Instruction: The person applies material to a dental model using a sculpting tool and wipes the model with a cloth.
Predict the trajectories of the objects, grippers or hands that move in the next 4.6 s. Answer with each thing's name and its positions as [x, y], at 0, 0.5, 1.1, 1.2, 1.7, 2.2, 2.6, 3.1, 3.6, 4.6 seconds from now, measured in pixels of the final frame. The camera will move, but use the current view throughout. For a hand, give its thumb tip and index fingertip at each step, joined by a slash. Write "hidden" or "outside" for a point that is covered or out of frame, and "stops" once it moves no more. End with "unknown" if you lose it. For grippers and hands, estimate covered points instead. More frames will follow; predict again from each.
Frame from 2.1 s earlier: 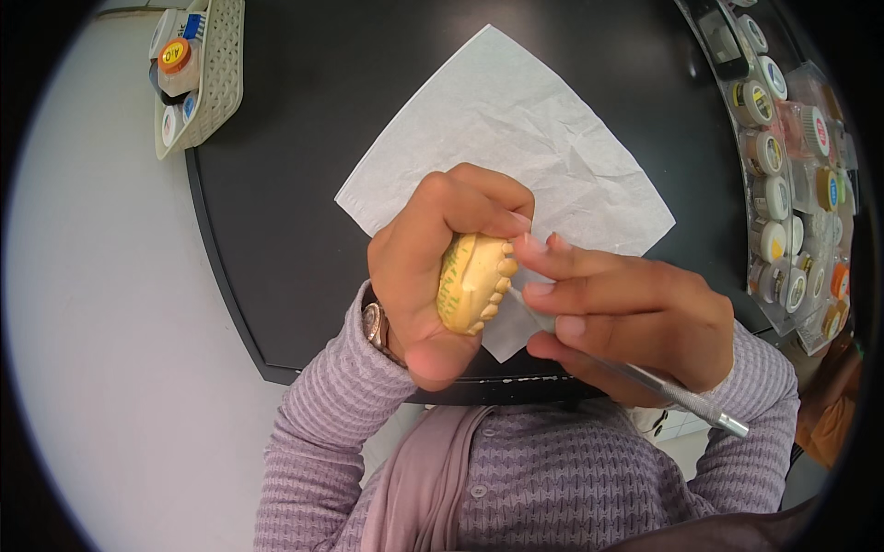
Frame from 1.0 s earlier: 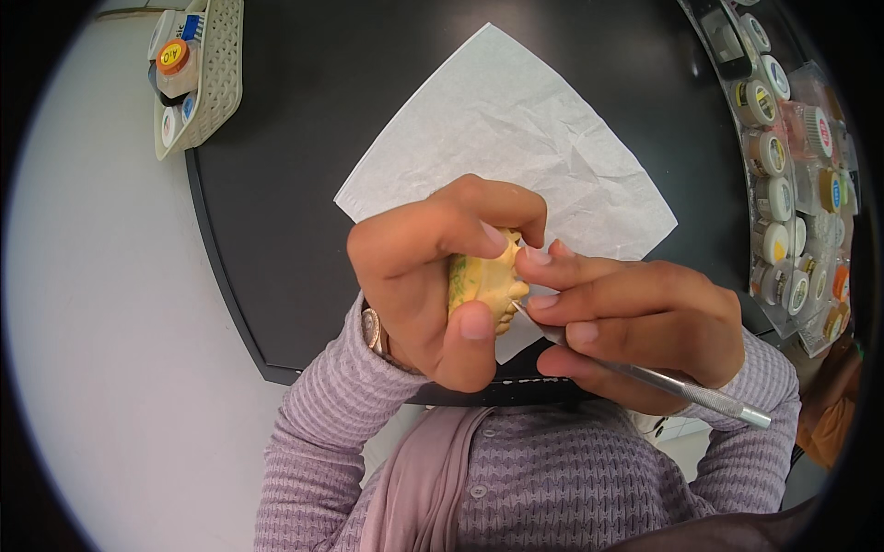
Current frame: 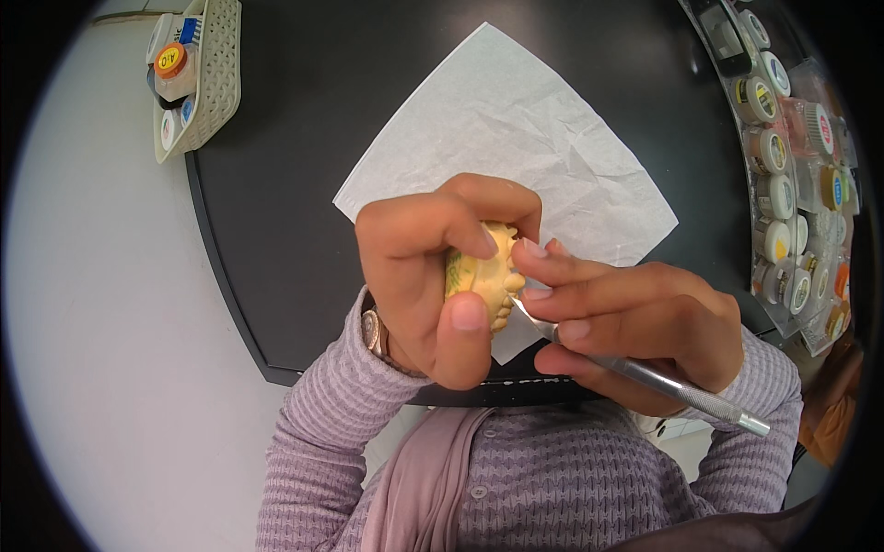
yellow dental model: [485, 275] [488, 274] [496, 271] [498, 271] [491, 259] [492, 259] [481, 264] [495, 284] [496, 280] [495, 291]
silver sculpting knife: [642, 374] [648, 371] [645, 360] [645, 361] [624, 374] [622, 383] [665, 318] [650, 371] [649, 379] [653, 370]
left hand: [484, 319]/[467, 224] [488, 319]/[484, 230] [489, 272]/[505, 213] [488, 269]/[509, 215] [481, 245]/[502, 205] [478, 239]/[500, 205] [520, 306]/[479, 199] [562, 342]/[498, 234] [585, 335]/[486, 240] [569, 254]/[496, 270]
right hand: [543, 363]/[578, 330] [544, 359]/[580, 325] [547, 353]/[583, 315] [548, 349]/[583, 311] [547, 334]/[559, 323] [549, 333]/[552, 325] [575, 326]/[625, 281] [567, 353]/[606, 328] [564, 356]/[605, 339] [564, 341]/[587, 333]

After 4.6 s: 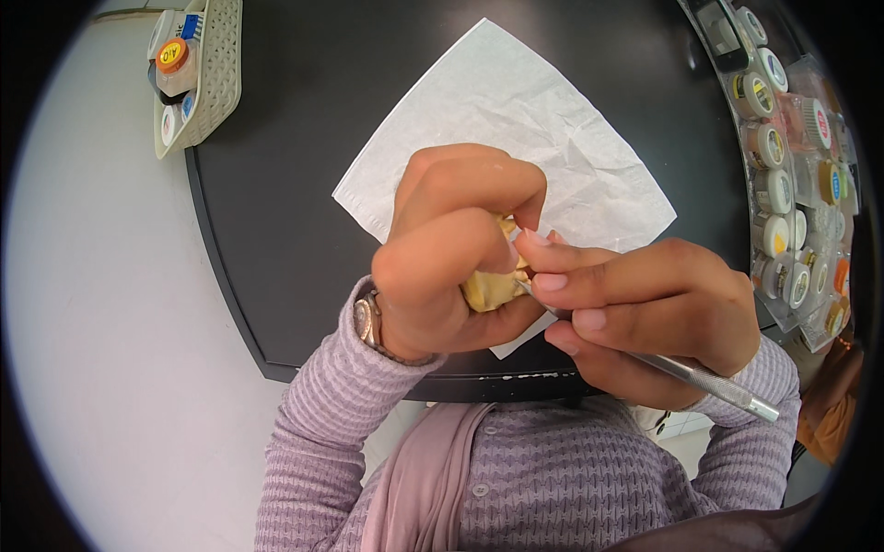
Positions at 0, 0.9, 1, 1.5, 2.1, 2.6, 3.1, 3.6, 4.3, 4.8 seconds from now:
silver sculpting knife: [653, 360] hidden hidden hidden hidden hidden hidden [663, 354] [667, 357] [671, 341]
left hand: [568, 245]/[495, 260] [568, 254]/[505, 266] [570, 255]/[504, 265] [567, 261]/[505, 270] [566, 258]/[506, 272] [568, 245]/[505, 263] [566, 238]/[517, 255] [576, 262]/[506, 244] [588, 273]/[510, 228] [581, 278]/[514, 159]

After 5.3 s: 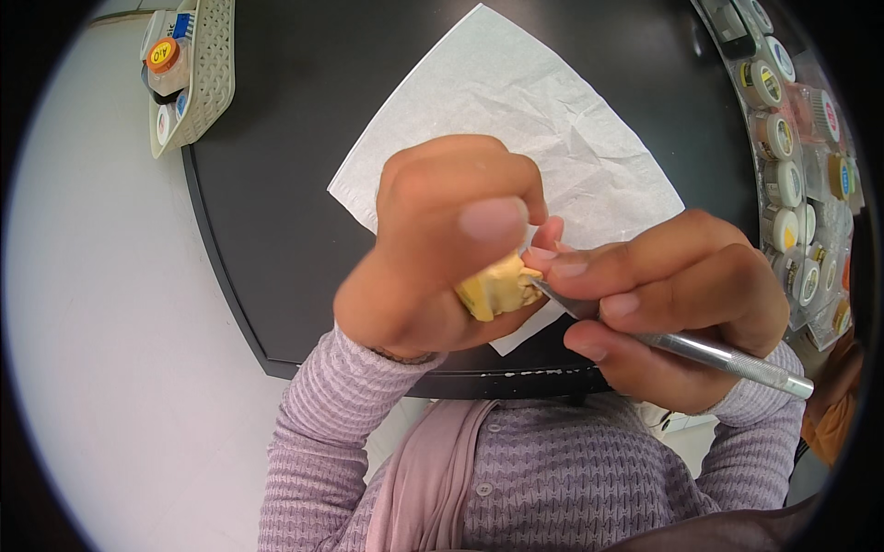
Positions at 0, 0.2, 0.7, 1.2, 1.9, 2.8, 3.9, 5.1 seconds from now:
yellow dental model: [497, 283] [487, 239] [497, 263] [454, 184] [492, 217] [488, 247] [488, 252] [497, 252]
silver sculpting knife: [671, 344] [671, 351] [679, 325] [697, 208] [641, 334] [618, 362] [606, 373] [622, 373]
left hand: [581, 249]/[509, 166] [592, 253]/[537, 174] [599, 284]/[519, 171] [363, 126]/[455, 135] [454, 150]/[495, 138] [475, 188]/[483, 130] [465, 202]/[459, 122] [468, 206]/[461, 136]
right hand: [580, 337]/[622, 309] [575, 342]/[613, 312] [584, 338]/[643, 278] [633, 205]/[659, 157] [563, 289]/[591, 271] [550, 304]/[580, 292] [524, 316]/[580, 296] [532, 317]/[587, 300]

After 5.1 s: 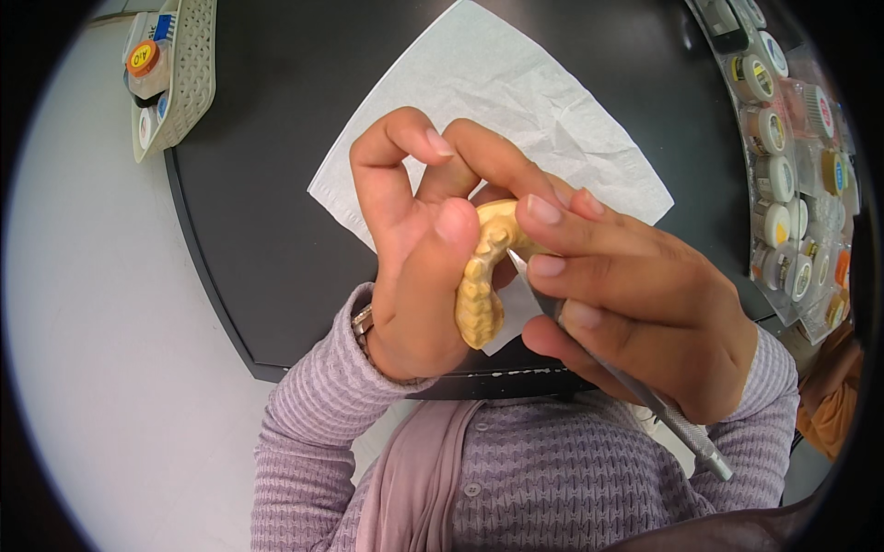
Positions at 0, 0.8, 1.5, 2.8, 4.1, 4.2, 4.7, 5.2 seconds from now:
yellow dental model: [488, 254] [462, 246] [483, 263] [480, 256] [484, 262] [484, 264] [484, 258] [509, 254]
silver sculpting knife: [622, 377] [627, 342] [598, 377] [595, 363] [589, 356] [595, 357] [589, 353] [668, 291]
left hand: [457, 205]/[448, 131] [422, 193]/[434, 124] [481, 199]/[449, 142] [465, 196]/[465, 133] [472, 203]/[455, 140] [472, 204]/[455, 139] [460, 193]/[459, 139] [446, 195]/[471, 141]
right hand: [526, 319]/[585, 304] [548, 295]/[570, 279] [529, 301]/[562, 319] [535, 291]/[559, 307] [535, 283]/[554, 304] [542, 286]/[554, 303] [530, 276]/[547, 286] [584, 296]/[632, 233]

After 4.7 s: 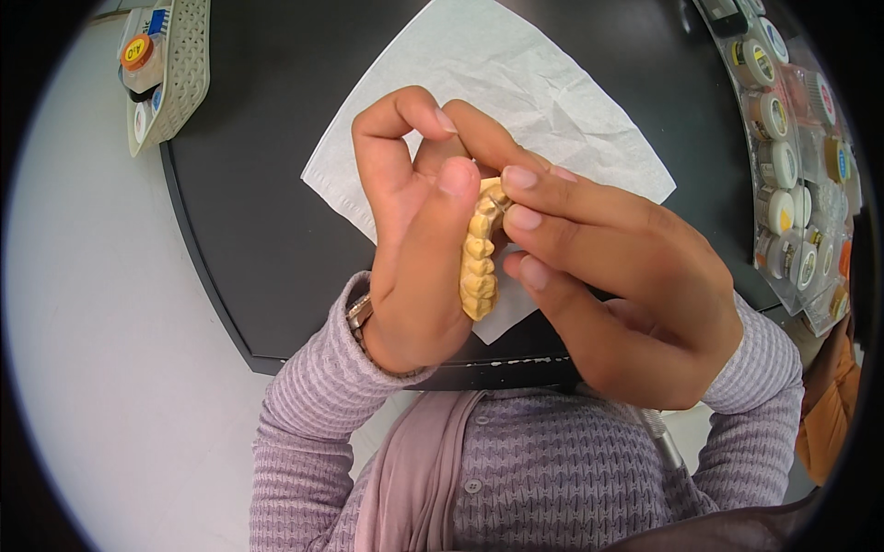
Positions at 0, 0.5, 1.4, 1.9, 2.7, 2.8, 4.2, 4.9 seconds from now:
yellow dental model: [482, 239] [508, 233] [471, 222] [466, 242] [474, 253] [479, 253] [456, 128] [444, 113]
silver sculpting knife: [594, 339] [677, 271] [631, 333] [630, 368] [637, 351] [638, 353] [730, 116] [624, 270]
left hand: [457, 170]/[455, 117] [441, 170]/[467, 117] [418, 225]/[435, 113] [451, 281]/[384, 112] [477, 307]/[400, 147] [478, 304]/[403, 146] [395, 96]/[462, 71] [377, 75]/[470, 46]
right hand: [531, 260]/[549, 269] [588, 279]/[638, 209] [565, 287]/[581, 273] [560, 329]/[596, 312] [538, 285]/[569, 274] [538, 285]/[569, 277] [630, 28]/[645, 18] [521, 182]/[545, 178]

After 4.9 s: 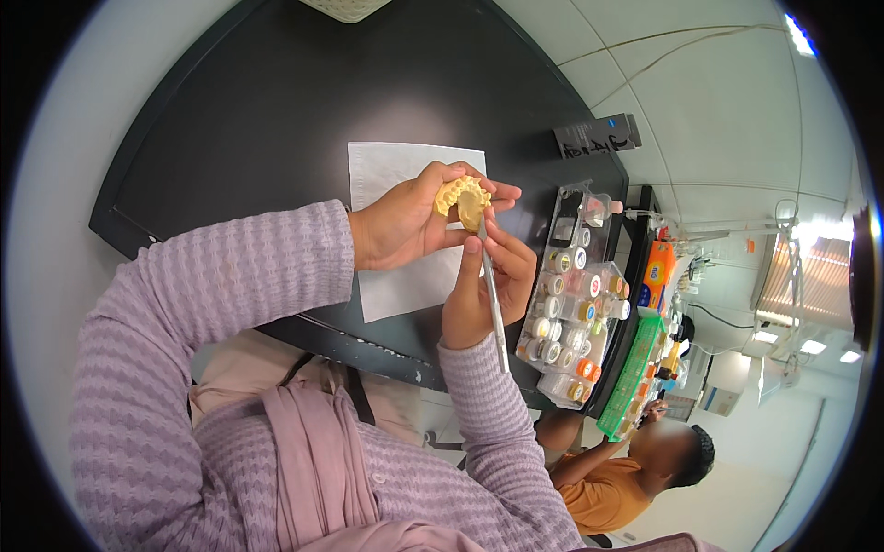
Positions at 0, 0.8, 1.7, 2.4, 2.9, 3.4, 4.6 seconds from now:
yellow dental model: [464, 199] [441, 241] [435, 239] [437, 240] [438, 237] [438, 237] [450, 247]
silver sculpting knife: [493, 290] [488, 313] [464, 315] [475, 311] [477, 310] [470, 311] [532, 271]
left hand: [462, 164]/[496, 192] [466, 205]/[464, 256] [459, 212]/[467, 249] [459, 212]/[463, 248] [458, 209]/[467, 248] [458, 210]/[464, 244] [465, 215]/[472, 253]
right hand: [467, 242]/[488, 244] [448, 264]/[467, 264] [438, 260]/[440, 251] [438, 256]/[448, 250] [439, 251]/[452, 250] [437, 252]/[448, 252] [501, 243]/[514, 237]

